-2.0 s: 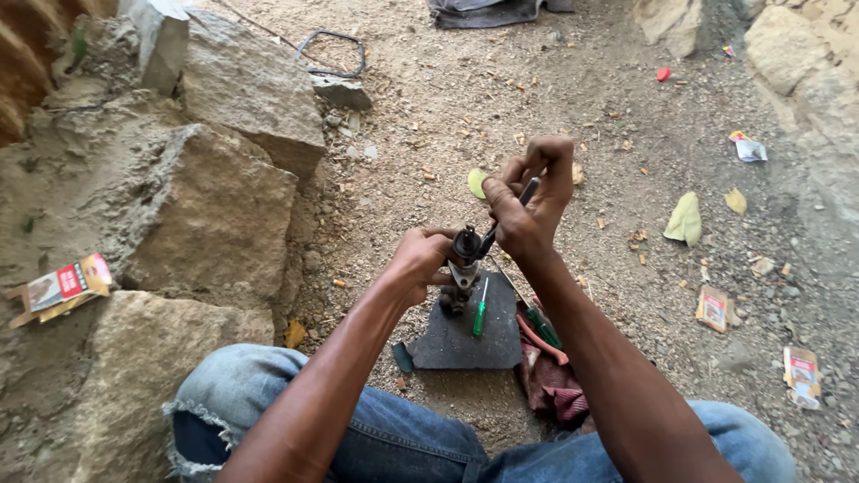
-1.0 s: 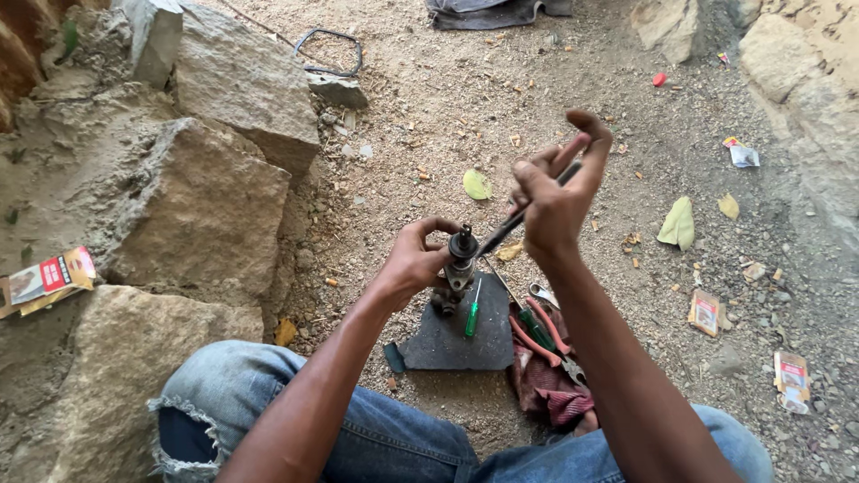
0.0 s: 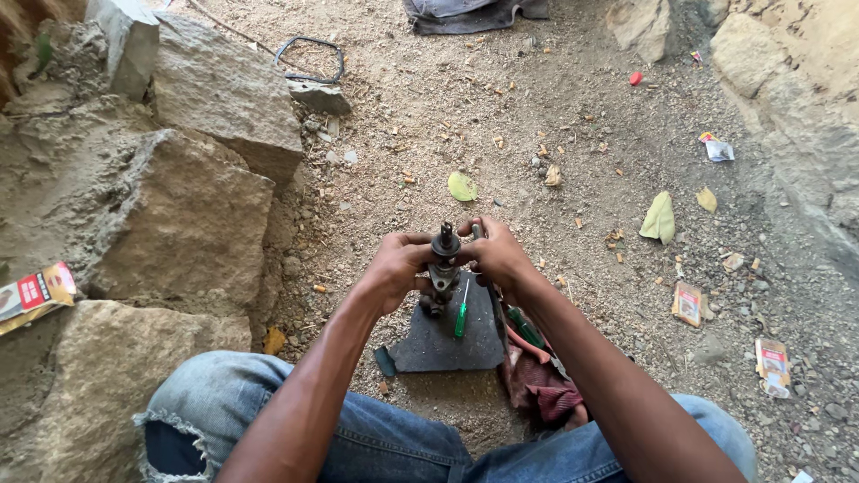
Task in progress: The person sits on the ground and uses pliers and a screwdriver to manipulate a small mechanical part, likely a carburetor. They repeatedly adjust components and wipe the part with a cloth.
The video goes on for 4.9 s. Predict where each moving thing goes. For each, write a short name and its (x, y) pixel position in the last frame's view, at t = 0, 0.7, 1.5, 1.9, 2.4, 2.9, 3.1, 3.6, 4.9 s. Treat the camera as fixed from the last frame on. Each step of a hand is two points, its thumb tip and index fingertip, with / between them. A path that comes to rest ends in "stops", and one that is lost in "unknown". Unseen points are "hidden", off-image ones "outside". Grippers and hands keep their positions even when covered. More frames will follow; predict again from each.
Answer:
circlip pliers with one red handle: (478, 241) (471, 235) (471, 256) (475, 254) (481, 246) (484, 244) (485, 244) (505, 260) (504, 223)
left hand: (445, 247)/(452, 246) (442, 248)/(452, 250) (448, 256)/(453, 259) (449, 275)/(458, 261) (454, 272)/(457, 257) (453, 272)/(457, 251) (450, 271)/(458, 258) (444, 261)/(455, 257) (442, 261)/(457, 252)
right hand: (455, 253)/(461, 235) (441, 231)/(437, 227) (466, 250)/(448, 247) (465, 246)/(448, 247) (463, 236)/(448, 240) (469, 235)/(451, 240) (466, 234)/(452, 240) (500, 209)/(503, 185) (506, 192)/(542, 144)

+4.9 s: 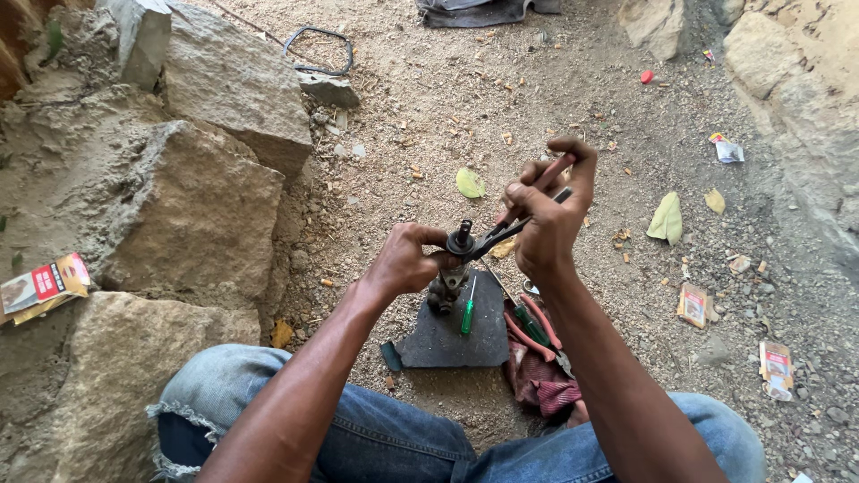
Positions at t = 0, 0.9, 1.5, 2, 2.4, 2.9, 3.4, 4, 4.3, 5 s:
circlip pliers with one red handle: (513, 221) (516, 225) (521, 225) (511, 230) (501, 225) (499, 218) (508, 218) (502, 207) (505, 205) (498, 198)
right hand: (516, 190)/(554, 143) (524, 196)/(566, 151) (531, 200)/(579, 152) (520, 204)/(567, 162) (502, 206)/(528, 168) (514, 189)/(545, 136) (495, 214)/(525, 170) (494, 199)/(510, 160) (495, 197)/(511, 152) (489, 188)/(505, 152)

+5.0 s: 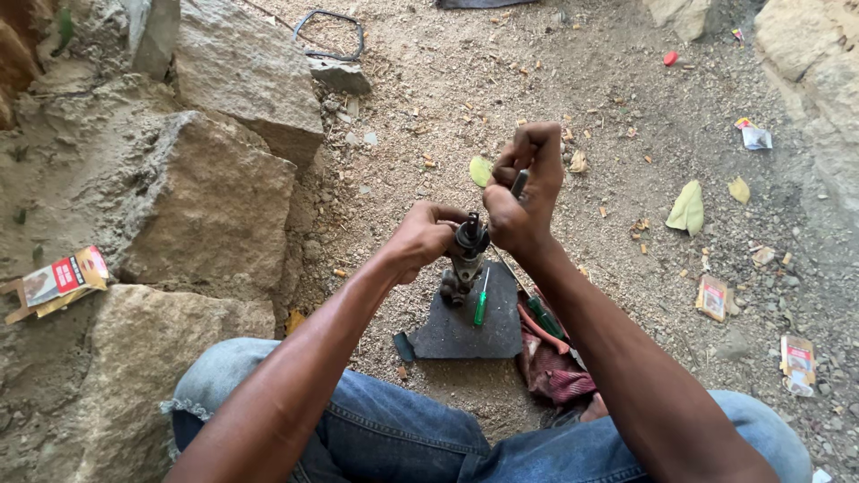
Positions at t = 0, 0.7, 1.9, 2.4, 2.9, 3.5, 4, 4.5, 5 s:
circlip pliers with one red handle: (514, 189) (520, 186) (503, 223) (521, 195) (509, 206) (552, 231) (521, 211) stops
left hand: (463, 237)/(477, 223) (472, 244)/(482, 239) (478, 221)/(490, 217) (473, 214)/(490, 215) (470, 210)/(488, 225) (470, 203)/(484, 208) (468, 209)/(482, 217) (473, 212)/(487, 225) (477, 220)/(493, 238)
right hand: (505, 178)/(522, 142) (503, 177)/(526, 135) (524, 188)/(545, 157) (512, 187)/(533, 163) (502, 195)/(519, 172) (583, 189)/(612, 173) (554, 170)/(584, 162) (554, 171)/(580, 160) (545, 167)/(572, 159)

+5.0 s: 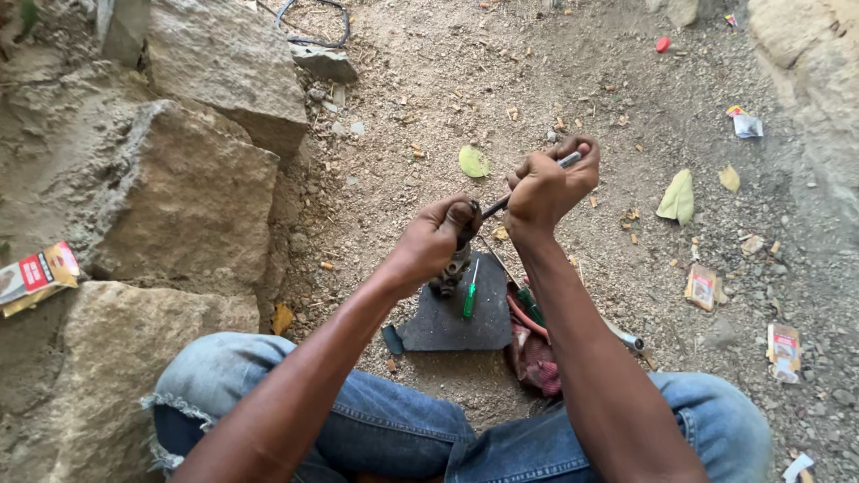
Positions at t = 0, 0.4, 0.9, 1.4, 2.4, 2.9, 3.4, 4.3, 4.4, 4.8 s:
circlip pliers with one red handle: (507, 201) (544, 209) (494, 269) (533, 335) (503, 275) (495, 289) (526, 264) (476, 224) (472, 231) (496, 203)
small green screwdriver: (470, 295) (470, 295) (470, 295) (484, 285) (428, 223) (430, 217) (433, 220) (441, 216) (437, 228) (437, 218)
left hand: (466, 211)/(482, 229) (456, 205)/(477, 205) (451, 205)/(467, 214) (423, 222)/(410, 216) (431, 228)/(428, 213) (436, 220)/(434, 207) (441, 225)/(444, 213) (445, 219)/(452, 215) stops
right hand: (534, 156)/(561, 148) (589, 173)/(622, 162) (489, 300)/(488, 278) (472, 284)/(483, 271) (507, 263)/(526, 234) (524, 260)/(514, 266) (533, 284)/(532, 246) (515, 265)/(484, 202) (517, 270)/(477, 210) (525, 258)/(505, 194)

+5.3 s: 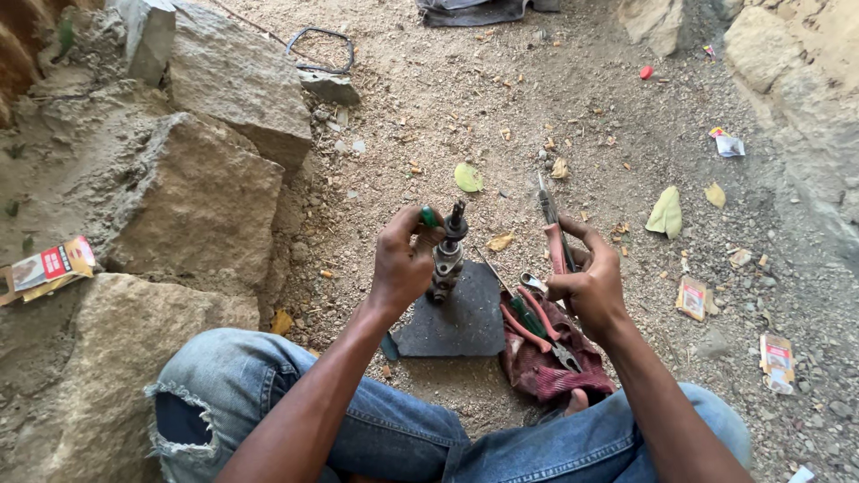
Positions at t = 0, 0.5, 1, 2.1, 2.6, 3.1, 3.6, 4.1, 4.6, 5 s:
circlip pliers with one red handle: (556, 231) (454, 224) (509, 190) (528, 239) (476, 257) (474, 267) (539, 233) (528, 235) (481, 224) (456, 240)
small green screwdriver: (428, 219) (434, 222) (432, 216) (432, 244) (437, 250) (431, 240) (425, 230) (431, 233) (432, 230) (431, 241)
right hand: (555, 285)/(563, 219) (495, 251)/(461, 188) (524, 246)/(518, 178) (530, 294)/(537, 227) (503, 294)/(484, 232) (505, 293)/(471, 246) (538, 286)/(548, 220) (528, 291)/(539, 221) (506, 274)/(487, 210) (507, 279)/(454, 223)

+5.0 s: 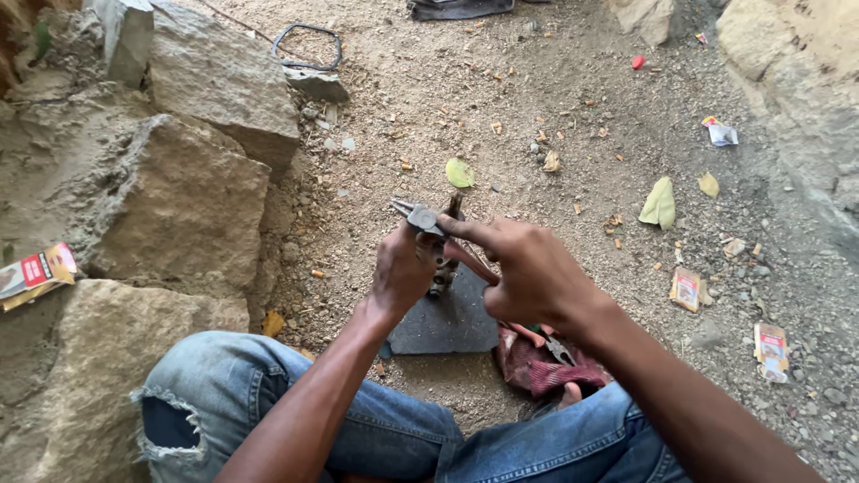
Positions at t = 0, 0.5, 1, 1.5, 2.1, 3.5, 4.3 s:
circlip pliers with one red handle: (447, 236) (511, 256) (494, 288) hidden hidden hidden hidden
small green screwdriver: (421, 239) (381, 211) (408, 307) (418, 319) stops
left hand: (430, 229)/(432, 230) (392, 209)/(398, 210) (420, 311)/(404, 322) (435, 234)/(443, 214) (435, 249)/(440, 235) (438, 259)/(443, 236) (437, 232)/(435, 244)
right hand: (498, 275)/(443, 220) (503, 274)/(516, 233) (496, 334)/(501, 268) (454, 250)/(455, 217) (456, 257)/(451, 236) (452, 265)/(458, 245) (463, 255)/(461, 250)

